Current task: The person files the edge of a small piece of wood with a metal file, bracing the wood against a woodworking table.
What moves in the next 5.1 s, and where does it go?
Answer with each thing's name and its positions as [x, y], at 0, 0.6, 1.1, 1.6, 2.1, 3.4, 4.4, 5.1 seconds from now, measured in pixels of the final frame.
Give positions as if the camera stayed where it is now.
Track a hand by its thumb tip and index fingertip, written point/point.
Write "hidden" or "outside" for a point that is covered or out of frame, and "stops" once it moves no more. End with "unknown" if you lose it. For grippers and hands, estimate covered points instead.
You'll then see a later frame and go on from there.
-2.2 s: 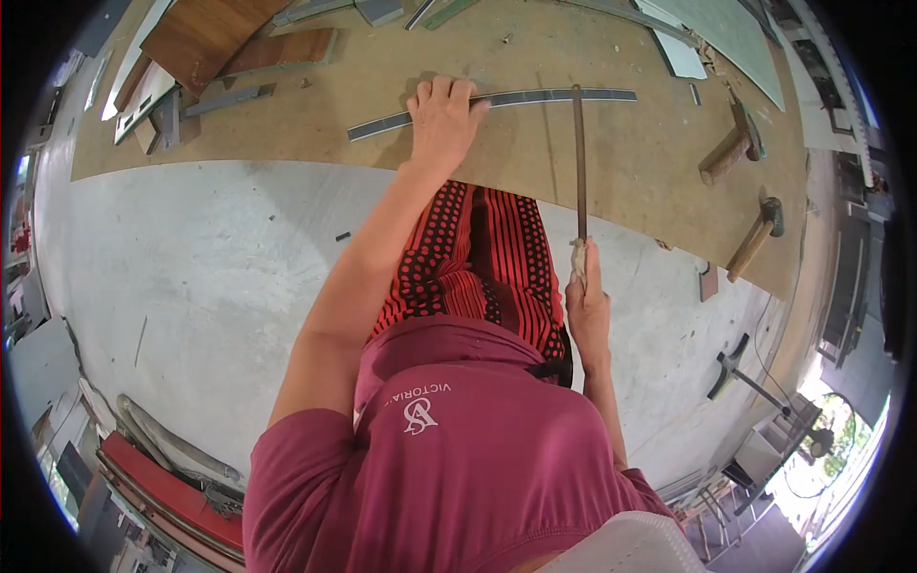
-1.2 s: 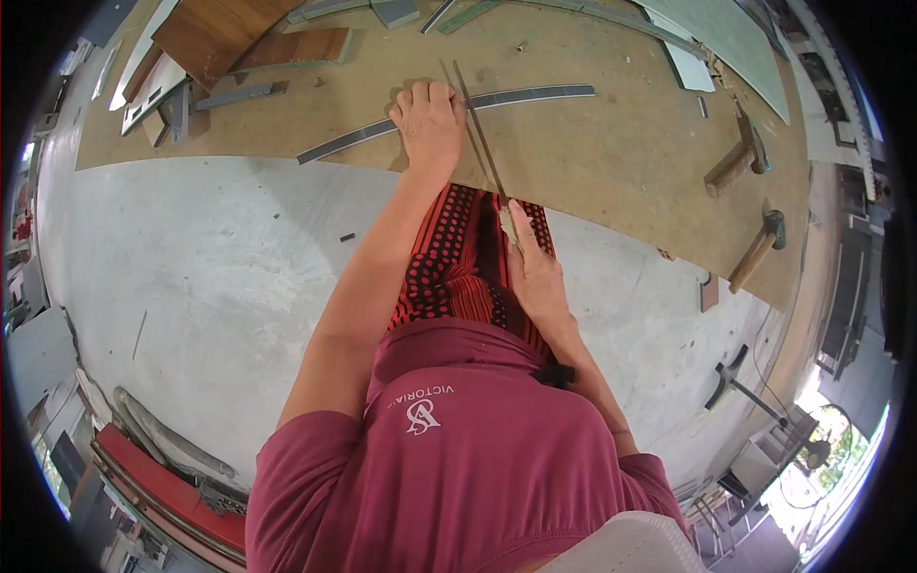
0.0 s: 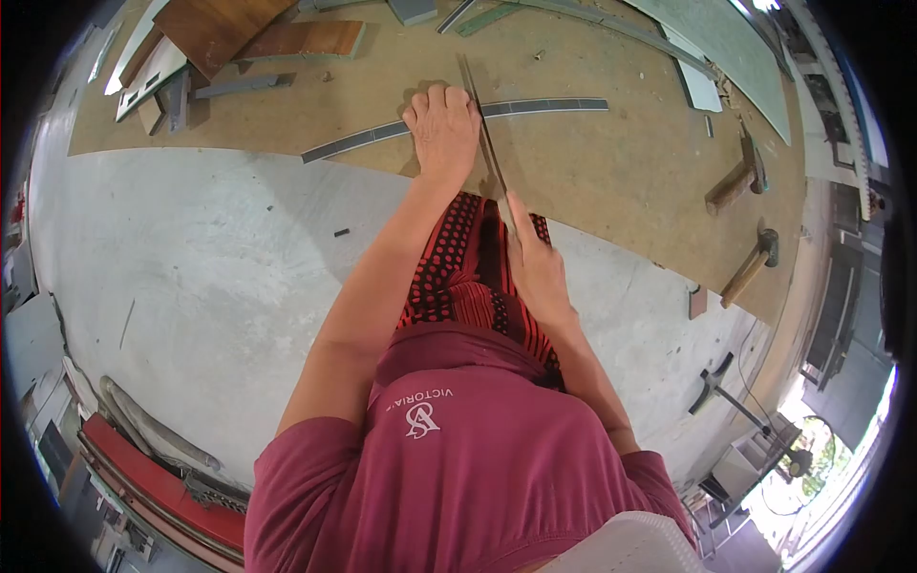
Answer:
long metal file with wrapped handle: [493, 155] [499, 182] [500, 179] [497, 167] [496, 159] [493, 158] [495, 163] [489, 139]
right hand: [514, 235]/[517, 193] [516, 265]/[522, 223] [522, 264]/[525, 223] [520, 253]/[522, 212] [518, 241]/[522, 197] [516, 237]/[517, 194] [519, 245]/[520, 203] [511, 221]/[511, 178]

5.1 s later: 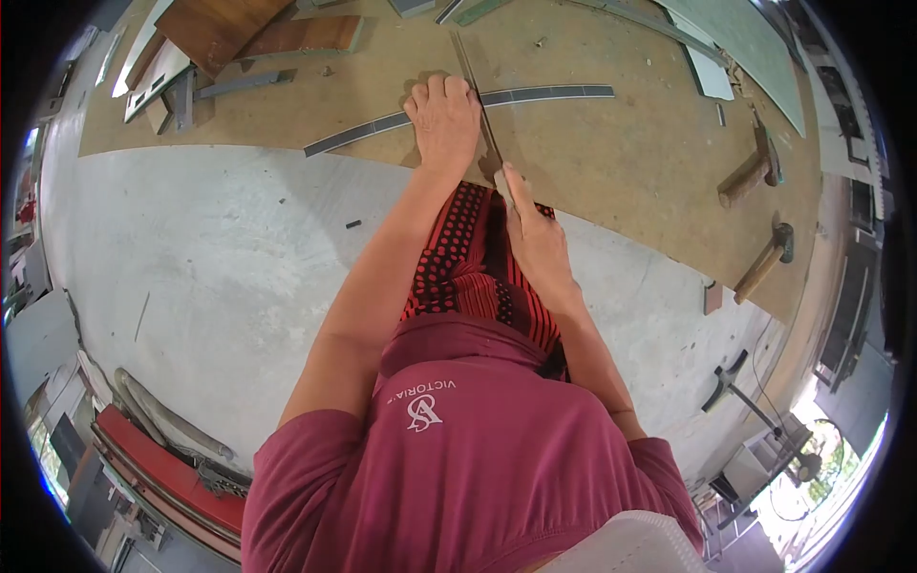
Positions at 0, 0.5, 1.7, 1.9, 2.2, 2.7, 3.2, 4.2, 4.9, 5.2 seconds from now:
long metal file with wrapped handle: [489, 127] [487, 125] [503, 173] [492, 143] [502, 171] [495, 156] [497, 157] [496, 151] [504, 180] [491, 135]
right hand: [513, 211]/[512, 167] [512, 208]/[511, 164] [526, 259]/[529, 216] [517, 224]/[518, 181] [525, 255]/[524, 215] [520, 241]/[519, 199] [521, 240]/[521, 197] [524, 235]/[521, 194] [526, 263]/[527, 222] [515, 214]/[514, 170]

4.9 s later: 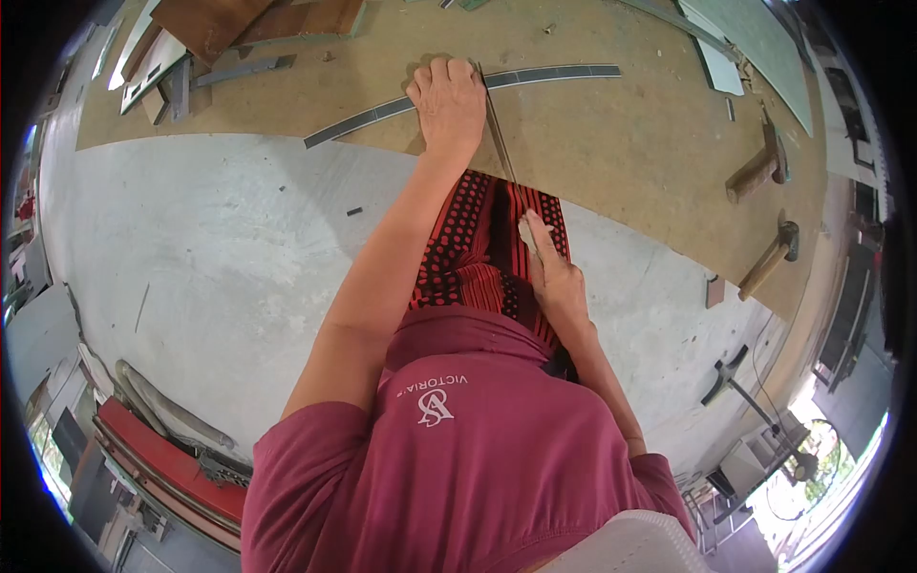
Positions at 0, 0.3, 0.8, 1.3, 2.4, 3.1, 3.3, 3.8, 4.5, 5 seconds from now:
long metal file with wrapped handle: [510, 169] [498, 122] [494, 112] [494, 110] [499, 123] [514, 163] [499, 122] [502, 128] [498, 122] [562, 153]
right hand: [532, 254]/[534, 212] [521, 204]/[522, 159] [518, 192]/[519, 148] [520, 193]/[519, 147] [524, 210]/[523, 163] [533, 246]/[537, 202] [526, 208]/[526, 162] [532, 221]/[528, 174] [528, 207]/[525, 160] [571, 240]/[583, 197]

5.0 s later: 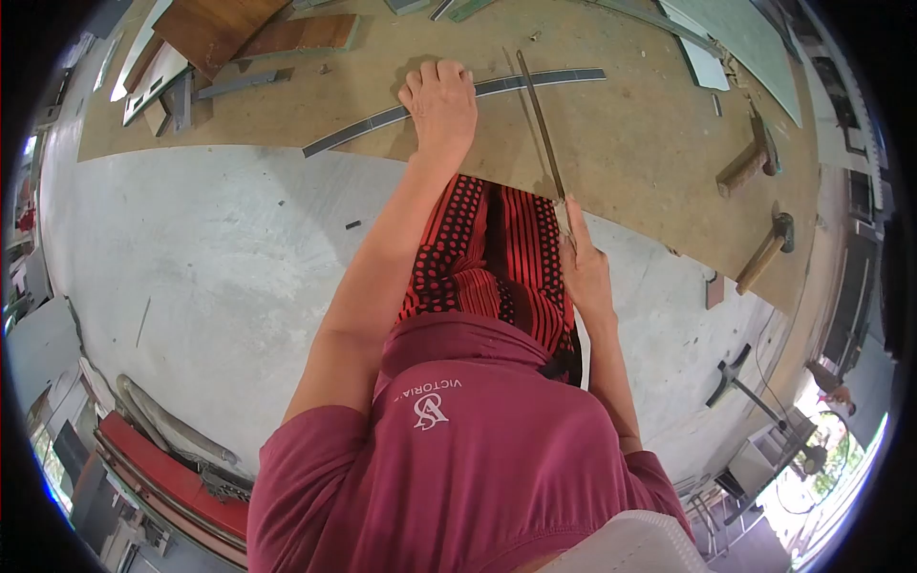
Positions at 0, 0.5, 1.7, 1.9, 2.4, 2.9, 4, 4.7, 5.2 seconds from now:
long metal file with wrapped handle: [552, 155] [538, 157] [521, 129] [526, 142] [528, 146] [527, 136] [529, 150] stops
left hand: [469, 78]/[460, 73] [496, 78]/[487, 73] stops
right hand: [565, 239]/[574, 196] [554, 240]/[560, 195] [542, 215]/[547, 168] [546, 226]/[552, 181] [547, 230]/[551, 186] [550, 222]/[550, 175] [550, 241]/[553, 197] stops

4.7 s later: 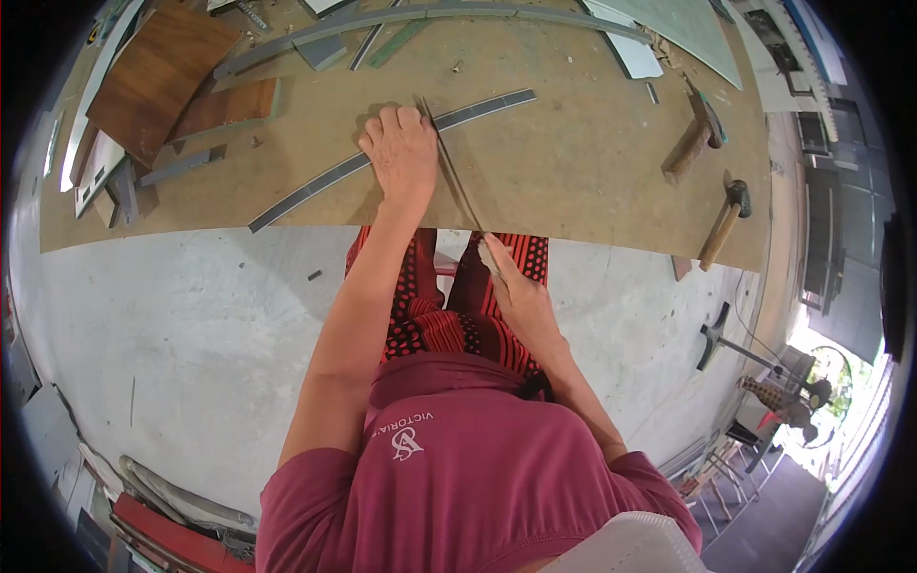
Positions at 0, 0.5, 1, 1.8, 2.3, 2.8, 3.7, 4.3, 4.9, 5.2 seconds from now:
long metal file with wrapped handle: [463, 193] [464, 193] [462, 191] [451, 167] [457, 182] [466, 201] [460, 183] [467, 197] [467, 205] [448, 158]
right hand: [495, 275]/[495, 234] [497, 275]/[497, 235] [498, 275]/[498, 234] [482, 240]/[479, 200] [491, 265]/[486, 225] [498, 279]/[498, 239] [497, 269]/[491, 225] [499, 277]/[497, 237] [499, 286]/[500, 246] [482, 234]/[479, 194]

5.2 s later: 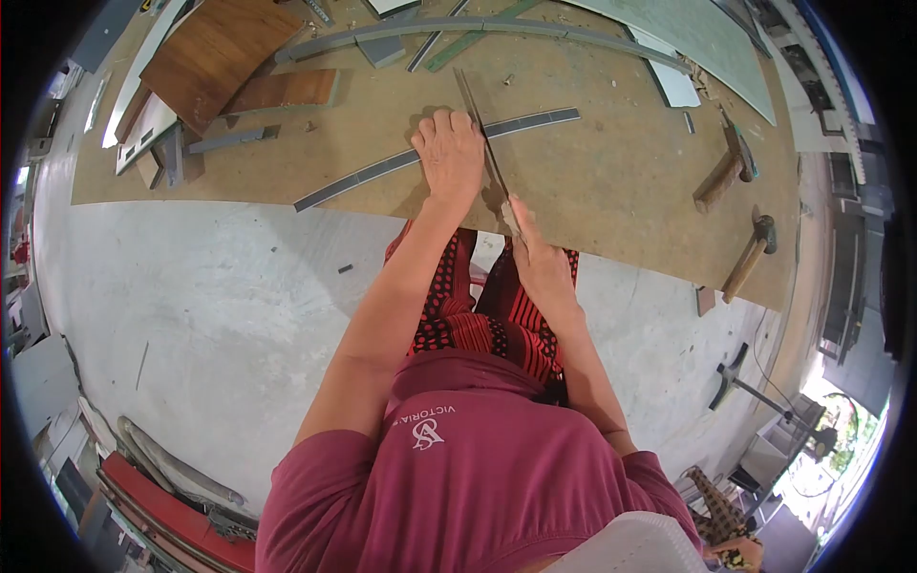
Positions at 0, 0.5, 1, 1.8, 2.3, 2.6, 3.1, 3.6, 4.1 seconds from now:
long metal file with wrapped handle: [494, 163] [493, 165] [496, 177] [507, 203] [503, 189] [502, 192] [507, 210] [513, 219] [513, 222]
right hand: [519, 240]/[520, 200] [518, 243]/[518, 202] [519, 264]/[520, 222] [529, 280]/[529, 238] [525, 270]/[526, 227] [525, 275]/[526, 232] [531, 287]/[533, 245] [534, 294]/[536, 253] [532, 297]/[536, 255]

